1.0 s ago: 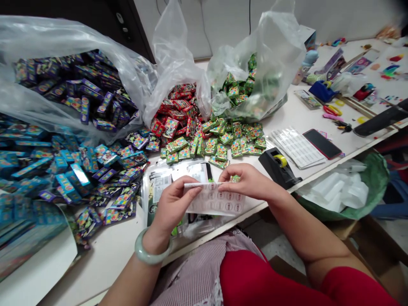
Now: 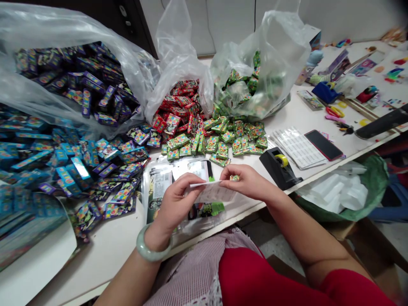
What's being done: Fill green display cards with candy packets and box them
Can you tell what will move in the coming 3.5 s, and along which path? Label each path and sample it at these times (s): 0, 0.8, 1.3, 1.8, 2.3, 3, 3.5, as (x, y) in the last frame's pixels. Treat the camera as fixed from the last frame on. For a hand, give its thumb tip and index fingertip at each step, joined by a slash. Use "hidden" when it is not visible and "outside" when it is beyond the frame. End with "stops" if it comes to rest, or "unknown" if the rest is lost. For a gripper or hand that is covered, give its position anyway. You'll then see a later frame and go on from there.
white sticker sheet: (215, 191) (210, 200) (215, 203) (226, 190) (238, 186) (239, 183) (239, 183)
green candy packet: (235, 178) (235, 178) (235, 178) (235, 178) (270, 168) (244, 188) hidden
green and black display card: (159, 190) (159, 190) (159, 190) (159, 190) (159, 190) (159, 190) (151, 218)
left hand: (203, 188)/(205, 186) (197, 182)/(194, 188) (205, 186)/(202, 185) (213, 180)/(207, 179) (226, 176)/(223, 177) (172, 174)/(166, 166) (140, 202)/(136, 206)
right hand: (220, 183)/(223, 184) (217, 186)/(219, 187) (223, 188)/(224, 191) (246, 179)/(244, 171) (267, 180)/(266, 168) (246, 188)/(242, 181) (162, 189)/(158, 188)

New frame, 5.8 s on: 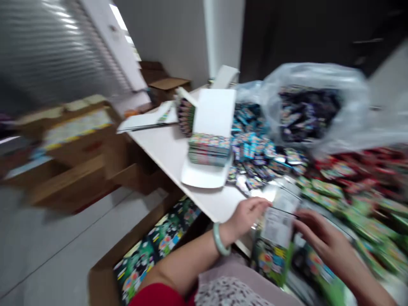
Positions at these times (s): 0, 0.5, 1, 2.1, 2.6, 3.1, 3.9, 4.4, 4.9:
green and black display card: (275, 245) (291, 237) (291, 238) (314, 245) (301, 240) (292, 237) (305, 243) (307, 244) (292, 224)
left hand: (269, 204)/(274, 203) (279, 205)/(278, 201) (283, 205)/(278, 205) (277, 207)/(282, 205) unknown
right hand: (298, 223)/(295, 221) (303, 215)/(303, 216) (298, 211)/(300, 215) (319, 226)/(315, 218) outside outside (306, 212)/(308, 216) (301, 209)/(303, 210) (373, 229)/(365, 224)

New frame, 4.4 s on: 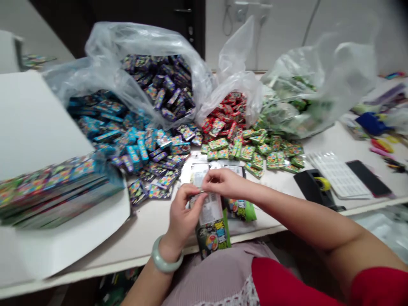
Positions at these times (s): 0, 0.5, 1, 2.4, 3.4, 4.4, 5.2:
green and black display card: (212, 223) (203, 206) (197, 195) (206, 199) (201, 197) (188, 194) (188, 198)
green candy packet: hidden hidden (253, 166) (228, 190) (215, 189) hidden hidden
red candy packet: hidden hidden hidden hidden hidden (213, 132) (226, 179)
right hand: (202, 188)/(203, 188) (244, 160)/(241, 160) (255, 168)/(255, 160) (236, 203)/(224, 185) (225, 211)/(214, 181) (209, 136)/(210, 121) (230, 189)/(223, 173)

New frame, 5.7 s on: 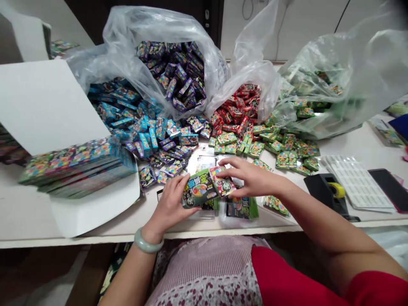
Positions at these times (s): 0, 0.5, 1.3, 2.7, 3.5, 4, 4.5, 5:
green and black display card: (199, 189) (200, 190) (178, 197) (190, 195) (188, 192) (177, 190) (173, 190) (189, 191)
purple candy packet: hidden hidden (176, 154) (214, 190) (201, 184) hidden hidden hidden
blue candy packet: hidden hidden hidden (185, 141) (185, 141) (183, 134) (209, 153) (230, 170)
left hand: (198, 205)/(190, 174) (200, 210)/(192, 177) (180, 212)/(166, 183) (191, 211)/(183, 180) (191, 210)/(180, 179) (179, 205)/(164, 178) (178, 204)/(161, 177) (191, 207)/(179, 178)
right hand: (231, 194)/(218, 177) (222, 193)/(207, 174) (184, 154)/(178, 149) (226, 199)/(205, 182) (205, 197)/(193, 170) (189, 144)/(187, 135) (214, 157)/(211, 153) (240, 182)/(223, 162)

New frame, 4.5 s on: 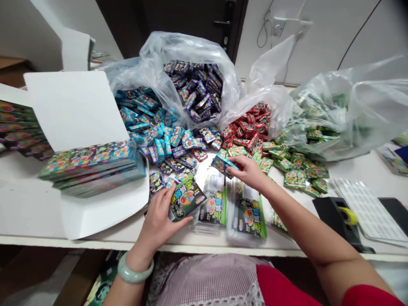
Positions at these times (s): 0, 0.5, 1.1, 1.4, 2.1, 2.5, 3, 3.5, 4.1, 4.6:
green and black display card: (186, 199) (201, 201) (209, 204) (212, 208) (209, 202) (217, 216) (225, 231) (224, 230) (224, 232) (222, 239)
blue candy packet: (224, 165) (242, 184) (239, 200) (234, 200) (224, 190) (224, 188) (218, 201) (223, 199) (222, 202) (221, 213)
left hand: (188, 213)/(176, 185) (201, 218)/(193, 187) (206, 222)/(203, 188) (209, 227)/(204, 191) (207, 220)/(198, 188) (215, 213)/(203, 192) (215, 227)/(203, 200) (212, 220)/(205, 197) (208, 206)/(206, 198) (216, 210)/(212, 211)
right hand: (228, 169)/(225, 165) (251, 197)/(235, 175) (243, 214)/(227, 191) (235, 215)/(219, 191) (231, 207)/(227, 189) (233, 198)/(227, 185) (224, 216)/(216, 211) (236, 208)/(239, 194) (235, 202)/(233, 196) (226, 211)/(230, 210)

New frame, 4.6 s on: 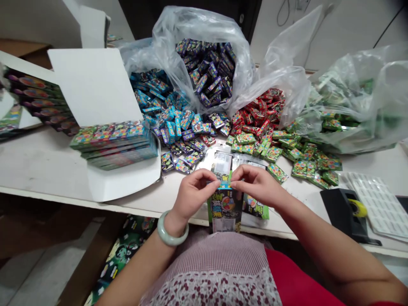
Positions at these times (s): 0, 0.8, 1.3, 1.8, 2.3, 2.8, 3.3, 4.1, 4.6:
green and black display card: (224, 207) (230, 202) (225, 199) (232, 199) (234, 202) (230, 202) (227, 211) (106, 133) (104, 143)
left hand: (220, 183)/(217, 184) (216, 185)/(217, 182) (215, 174)/(212, 172) (222, 180)/(221, 173) (226, 181)/(226, 179) (229, 180)/(224, 178) (221, 213)/(221, 198) (103, 141)/(104, 127) (67, 144)/(80, 142)
right hand: (229, 185)/(233, 185) (243, 186)/(239, 177) (309, 196)/(308, 195) (315, 197)/(315, 200) (233, 174)/(235, 177) (229, 173)/(233, 175) (229, 180)/(229, 184) unknown

